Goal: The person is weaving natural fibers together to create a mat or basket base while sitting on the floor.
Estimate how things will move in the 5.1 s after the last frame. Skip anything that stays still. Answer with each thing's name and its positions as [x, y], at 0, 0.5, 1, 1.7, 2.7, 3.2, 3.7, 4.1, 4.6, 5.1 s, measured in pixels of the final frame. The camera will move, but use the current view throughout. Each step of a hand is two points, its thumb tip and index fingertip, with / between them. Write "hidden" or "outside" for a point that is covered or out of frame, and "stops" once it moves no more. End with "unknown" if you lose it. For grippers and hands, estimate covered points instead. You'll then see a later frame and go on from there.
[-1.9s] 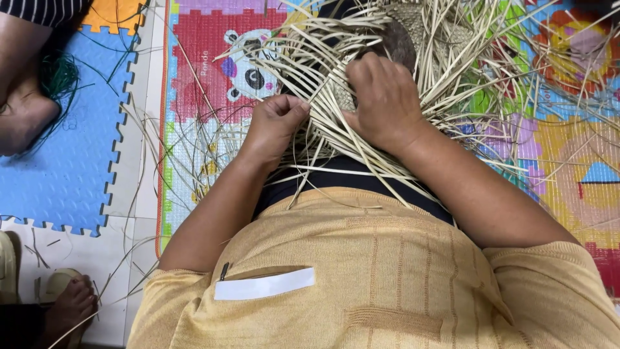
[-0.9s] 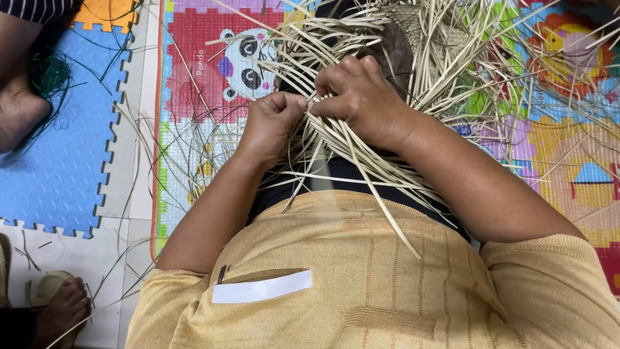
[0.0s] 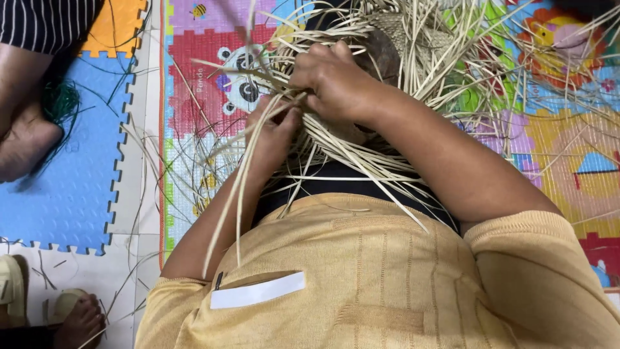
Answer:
left hand: [298, 111]/[292, 113] [299, 104]/[297, 113] [300, 104]/[305, 103] [304, 102]/[301, 104] [301, 95]/[302, 96] [304, 96]/[301, 98] [306, 92]/[307, 94] [306, 91]/[307, 97] [305, 92]/[302, 88] [308, 87]/[298, 95]
right hand: [305, 102]/[295, 102] [302, 108]/[296, 107] [301, 97]/[298, 91] [302, 77]/[291, 88] [305, 99]/[295, 99] [289, 85]/[290, 83] [317, 77]/[309, 79] [324, 105]/[315, 109] [305, 83]/[309, 83] [314, 93]/[314, 99]

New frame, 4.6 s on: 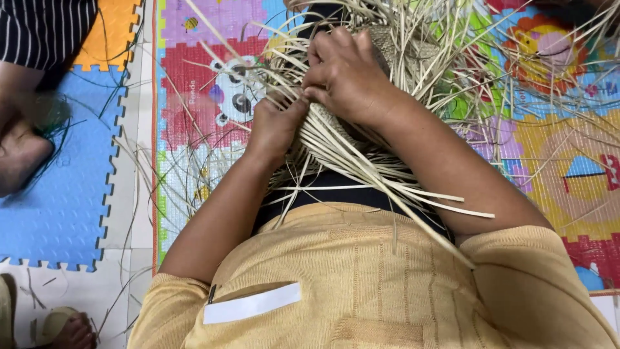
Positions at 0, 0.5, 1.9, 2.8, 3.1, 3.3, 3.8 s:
left hand: [306, 102]/[304, 98] [309, 97]/[299, 105] [306, 105]/[309, 113] [307, 80]/[296, 88] [308, 78]/[299, 88] [304, 77]/[299, 87] [309, 77]/[301, 89]
right hand: [307, 94]/[311, 94] [315, 103]/[316, 110] [289, 77]/[294, 83] [335, 112]/[341, 102] [318, 125]/[317, 110] [319, 130]/[314, 114] [357, 133]/[348, 124]

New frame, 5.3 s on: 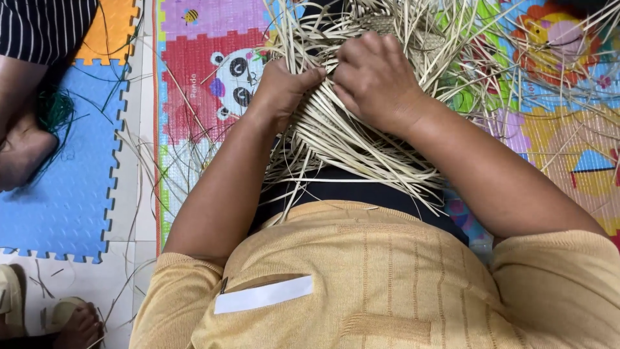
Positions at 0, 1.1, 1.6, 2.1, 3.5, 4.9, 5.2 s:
partly woven straw basket: [368, 74] [361, 81] [358, 78] [359, 81] stops
left hand: [322, 71]/[313, 70] [323, 71]/[306, 66] [319, 62]/[313, 59] [318, 67]/[309, 58] [311, 92]/[301, 93] [320, 93]/[313, 92] [317, 88]/[316, 91]

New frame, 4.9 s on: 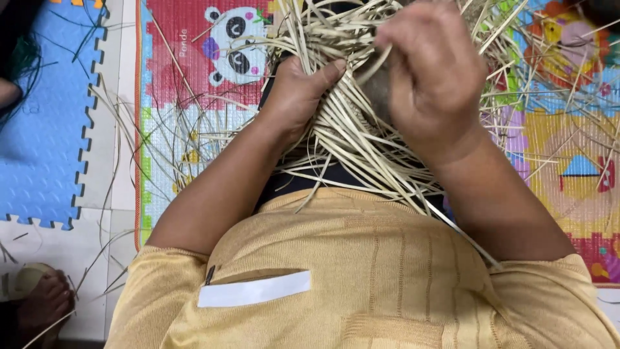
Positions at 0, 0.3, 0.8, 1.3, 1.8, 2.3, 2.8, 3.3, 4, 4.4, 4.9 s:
left hand: [339, 68]/[329, 67] [336, 62]/[333, 66] [328, 100]/[325, 100] [322, 96]/[320, 97] [321, 88]/[310, 88] [324, 89]/[324, 93] [326, 89]/[319, 98] [324, 88]/[322, 101] [322, 87]/[326, 88] [328, 81]/[328, 91] [330, 75]/[324, 77]
right hand: [379, 44]/[374, 38] [299, 166]/[288, 157] [299, 160]/[289, 159] [300, 165]/[294, 166] [375, 80]/[371, 68] [365, 92]/[349, 76] [371, 81]/[352, 57] [337, 72]/[328, 71] [351, 91]/[339, 89] [353, 85]/[338, 85] [333, 74]/[333, 72]

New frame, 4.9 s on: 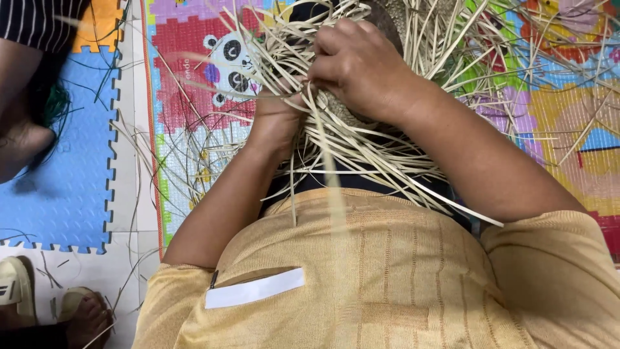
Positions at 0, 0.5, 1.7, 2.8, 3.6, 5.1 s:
partly woven straw basket: [370, 60] [373, 60] [376, 60] [375, 62] [384, 58] [380, 58]
left hand: [316, 84]/[312, 86] [311, 90]/[309, 107] [315, 86]/[315, 88] [310, 89]/[310, 88] [318, 83]/[316, 83] [312, 80]/[312, 67]
right hand: [317, 82]/[317, 81] [330, 88]/[323, 86] [320, 77]/[322, 74] [346, 90]/[328, 87] [321, 74]/[317, 66] [322, 58]/[316, 52]

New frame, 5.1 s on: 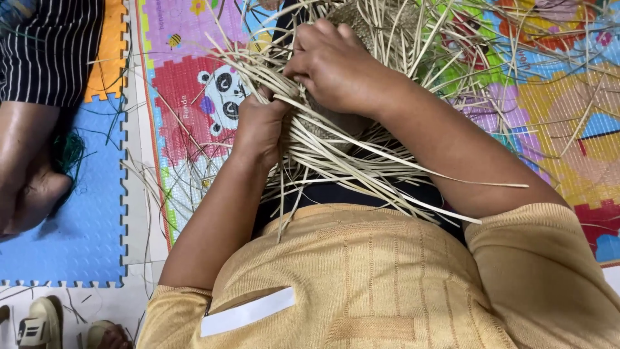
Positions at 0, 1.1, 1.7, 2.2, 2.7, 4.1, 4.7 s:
partly woven straw basket: [351, 72] [354, 75] [338, 80] stops
left hand: [290, 100]/[289, 88] [295, 96]/[291, 99] [126, 83]/[166, 77] [213, 135]/[208, 128] [290, 135]/[290, 143] [282, 136]/[288, 136] [286, 133]/[289, 136]
right hand: [295, 80]/[289, 75] [326, 102]/[308, 105] [354, 136]/[358, 145] [327, 129]/[348, 134] [333, 133]/[340, 131] [305, 137]/[291, 140] [289, 118]/[282, 117]

